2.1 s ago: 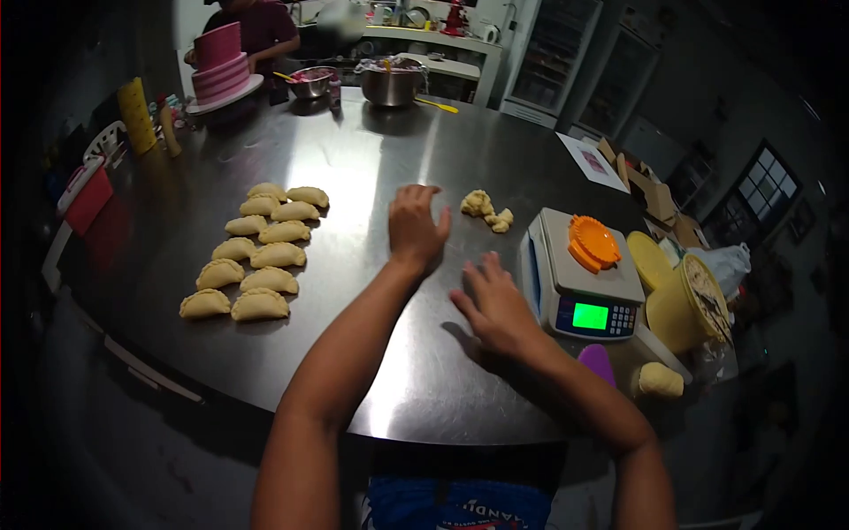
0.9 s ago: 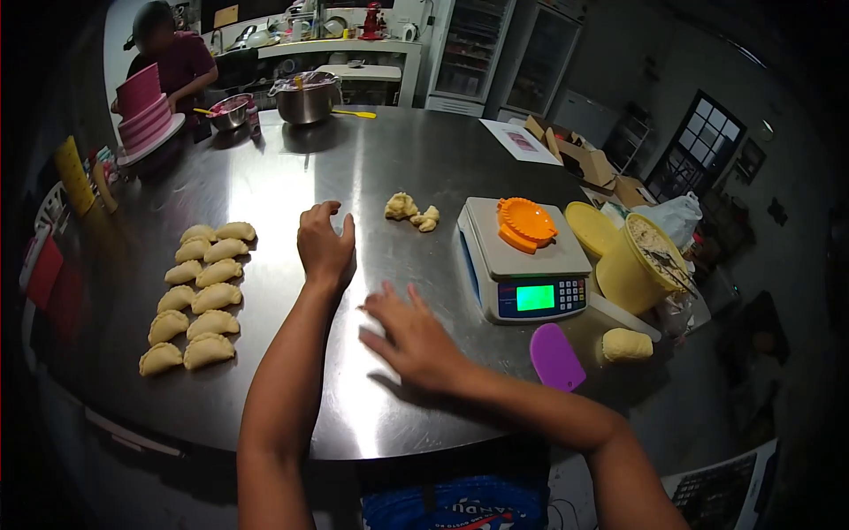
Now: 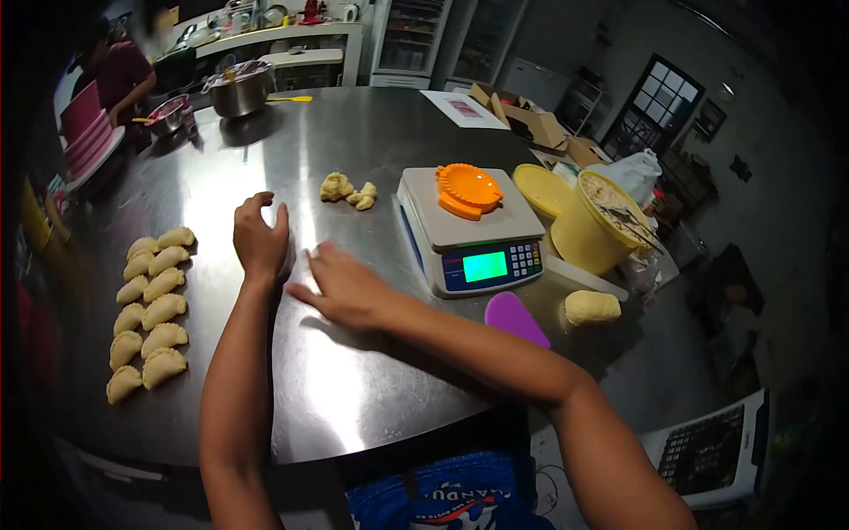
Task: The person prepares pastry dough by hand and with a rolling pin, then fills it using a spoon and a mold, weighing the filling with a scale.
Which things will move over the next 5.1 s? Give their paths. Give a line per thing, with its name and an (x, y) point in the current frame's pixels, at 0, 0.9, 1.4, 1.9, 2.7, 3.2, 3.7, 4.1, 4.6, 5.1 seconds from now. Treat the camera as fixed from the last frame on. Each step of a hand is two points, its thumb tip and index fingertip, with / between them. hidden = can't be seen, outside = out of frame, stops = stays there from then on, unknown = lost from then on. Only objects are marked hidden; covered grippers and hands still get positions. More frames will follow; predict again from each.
pale pastry dough piece: hidden (359, 358) hidden hidden (355, 294) hidden hidden hidden (350, 347) hidden
right hand: (293, 305)/(315, 257) (391, 280)/(347, 270) (359, 367)/(372, 371) (357, 405)/(344, 346) (332, 313)/(335, 263) (338, 344)/(325, 294) (320, 310)/(355, 257) (344, 384)/(336, 320) (349, 273)/(311, 292) (312, 362)/(304, 321)

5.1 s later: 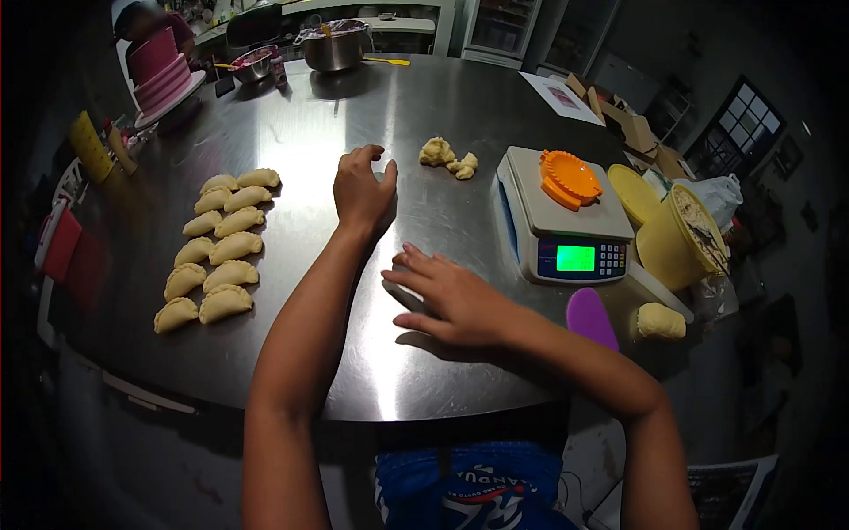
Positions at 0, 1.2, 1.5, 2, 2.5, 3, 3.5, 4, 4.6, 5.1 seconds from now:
pale pastry dough piece: hidden (461, 282) hidden hidden hidden hidden hidden (440, 313) stops
white plastic rolling pin: (661, 291) (661, 291) (661, 291) (661, 291) (661, 291) (661, 291) (652, 287) (477, 316) (434, 293) (433, 304)
left hand: (391, 163)/(380, 154) (391, 163)/(380, 155) (387, 164)/(377, 155) (388, 163)/(377, 154) (393, 165)/(384, 153) (501, 283)/(496, 231) (504, 337)/(495, 269) (452, 339)/(438, 274) (404, 282)/(383, 250) (423, 308)/(379, 254)
right hand: (396, 323)/(392, 280) (423, 295)/(453, 240) (394, 333)/(382, 269) (377, 325)/(381, 264) (369, 340)/(373, 269) (702, 307)/(698, 290) (684, 316)/(688, 297) (562, 339)/(557, 311) (464, 266)/(464, 232) (475, 309)/(477, 258)

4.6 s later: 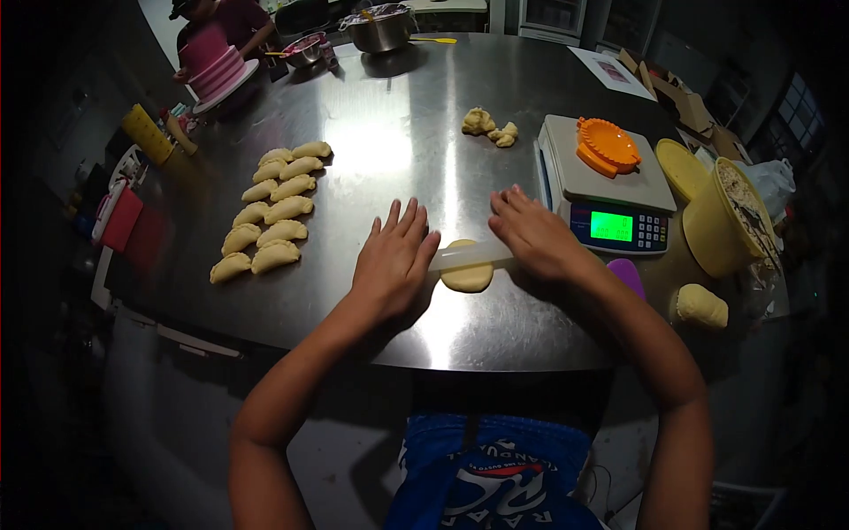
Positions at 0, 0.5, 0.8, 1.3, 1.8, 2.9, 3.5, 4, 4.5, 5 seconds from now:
pale pastry dough piece: (466, 266) (466, 266) (466, 266) (466, 266) (466, 266) (469, 272) (461, 285) stops
white plastic rolling pin: (471, 254) (468, 264) (473, 286) (482, 304) (475, 260) (591, 275) (478, 272) (462, 289) (459, 260) (469, 309)
left hand: (432, 236)/(418, 209) (446, 260)/(411, 211) (460, 339)/(412, 251) (463, 354)/(424, 269) (436, 237)/(413, 201) (475, 244)/(464, 232) (367, 294)/(345, 244) (416, 254)/(398, 209) (413, 208)/(394, 181) (437, 334)/(414, 266)
right hand: (491, 224)/(497, 195) (497, 265)/(506, 219) (503, 322)/(513, 252) (515, 316)/(513, 271) (486, 215)/(490, 189) (614, 325)/(618, 315) (549, 292)/(556, 266) (492, 260)/(491, 218) (490, 225)/(495, 196) (501, 330)/(519, 274)

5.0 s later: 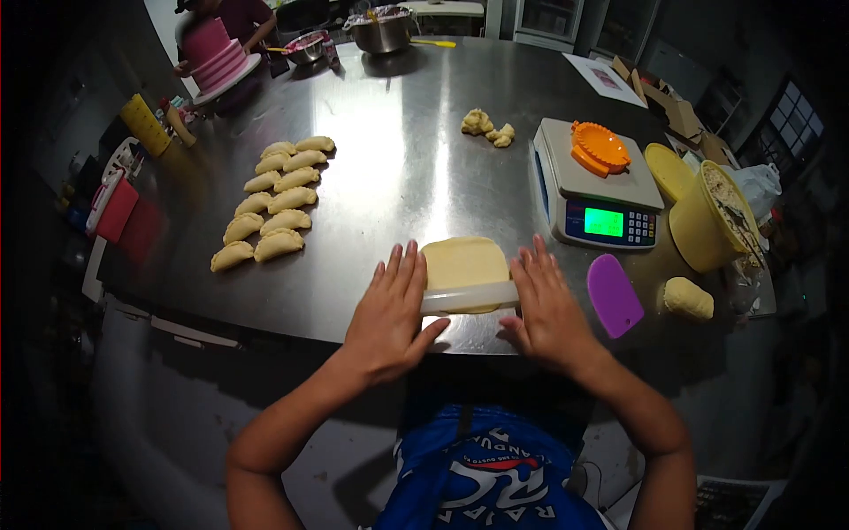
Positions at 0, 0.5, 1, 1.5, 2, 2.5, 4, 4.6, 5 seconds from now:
white plastic rolling pin: (468, 298) (505, 364) (551, 371) (609, 325) (477, 273) (468, 265) (659, 294) (698, 281) (721, 294)
left hand: (441, 317)/(419, 253) (474, 242)/(463, 223) (478, 259)/(468, 243) (470, 215)/(456, 218) (366, 260)/(360, 232) (434, 235)/(413, 194) (471, 250)/(461, 230) (465, 236)/(452, 230) (476, 240)/(462, 233)
right hand: (502, 315)/(517, 262) (560, 359)/(573, 335) (589, 365)/(600, 342) (628, 338)/(623, 320) (539, 284)/(547, 265) (493, 230)/(494, 197) (689, 334)/(700, 318) (720, 306)/(725, 299) (592, 310)/(595, 269)

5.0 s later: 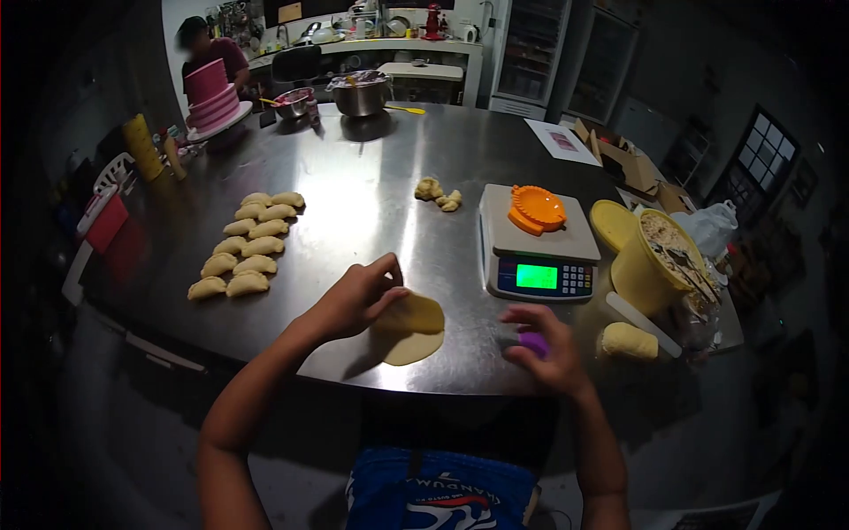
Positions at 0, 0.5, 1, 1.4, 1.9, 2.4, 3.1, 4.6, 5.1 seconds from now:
pale pastry dough piece: (407, 327) (481, 254) (546, 196) (537, 199) (535, 204) stops
left hand: (406, 291)/(395, 284) (465, 206)/(471, 203) (529, 188)/(518, 183) (522, 194)/(515, 192) (515, 184)/(511, 184) (510, 189)/(503, 190) (519, 200)/(506, 181) (540, 226)/(512, 184) (541, 232)/(516, 187)
right hand: (510, 351)/(515, 315) (516, 252)/(501, 246) (555, 173)/(552, 177) (540, 177)/(537, 182) (550, 191)/(550, 196) (550, 196)/(556, 197) (556, 199)/(561, 203) (559, 193)/(552, 192) (551, 189)/(542, 185)

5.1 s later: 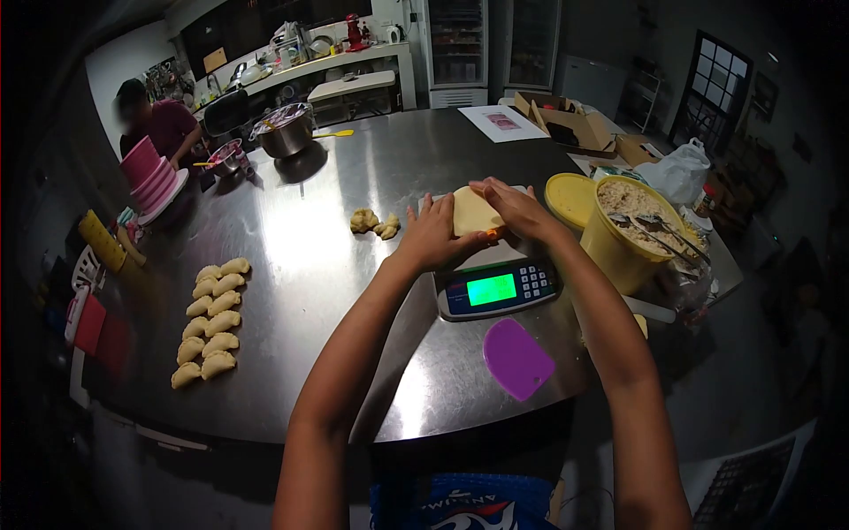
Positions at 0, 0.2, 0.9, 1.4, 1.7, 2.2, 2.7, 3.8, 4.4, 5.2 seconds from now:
metal spoon: (647, 235) (647, 235) (647, 235) (647, 235) (624, 220) hidden hidden (619, 106) (600, 189) (497, 164)
metal spoon: (670, 231) (670, 231) (670, 231) (670, 234) (672, 221) (677, 225) hidden (705, 200) (660, 226) (672, 222)
left hand: (486, 238)/(450, 194) (488, 241)/(454, 196) (449, 196)/(441, 163) (572, 205)/(569, 191) (669, 269)/(668, 258) (678, 185)/(676, 186) (692, 203)/(690, 204) (628, 148)/(625, 167) (587, 187)/(567, 191) (475, 175)/(464, 183)
right hand: (485, 188)/(479, 183) (479, 192)/(473, 191) (671, 217)/(672, 186) (685, 253)/(687, 239) (696, 233)/(692, 228) (694, 235)/(682, 231) (688, 184)/(672, 198) (709, 213)/(700, 223) (688, 238)/(685, 235) (682, 227)/(679, 232)

